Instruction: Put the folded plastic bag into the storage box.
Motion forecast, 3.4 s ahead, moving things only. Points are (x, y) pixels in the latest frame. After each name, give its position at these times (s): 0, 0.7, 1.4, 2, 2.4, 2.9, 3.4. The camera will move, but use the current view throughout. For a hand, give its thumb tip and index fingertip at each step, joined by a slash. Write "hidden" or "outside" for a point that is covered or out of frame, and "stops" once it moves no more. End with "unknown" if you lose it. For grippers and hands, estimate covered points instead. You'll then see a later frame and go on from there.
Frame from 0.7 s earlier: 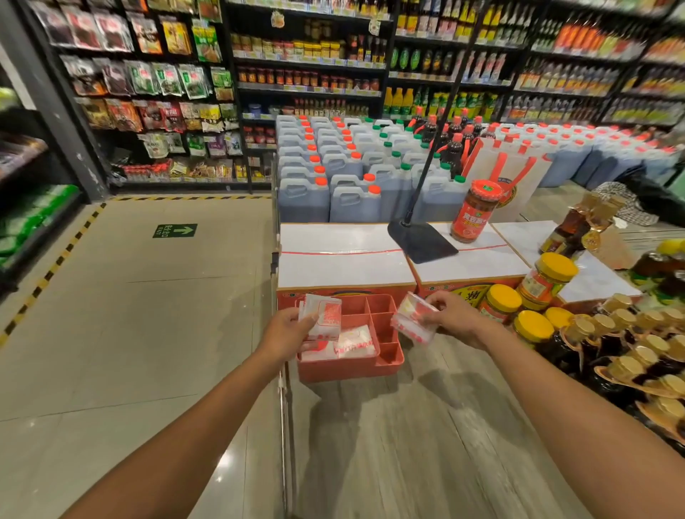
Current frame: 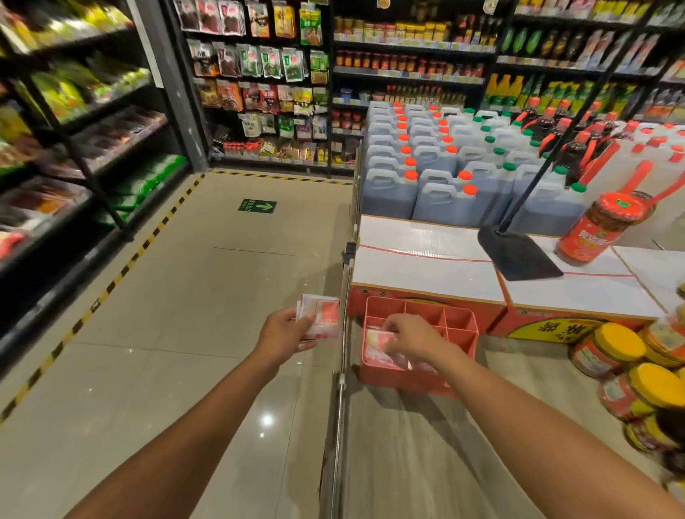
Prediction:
folded white and red plastic bag: (319, 316) (326, 320) (369, 315) (429, 351) (417, 351) stops
left hand: (310, 314)/(315, 315) (318, 320)/(320, 319) (360, 313)/(367, 311) (395, 367)/(393, 355) (402, 376)/(396, 362) stops
right hand: (389, 348)/(382, 334) (374, 363)/(373, 351) (384, 304)/(385, 299) (438, 345)/(439, 333) (425, 362)/(415, 346) (425, 355)/(419, 353) (429, 359)/(423, 354)

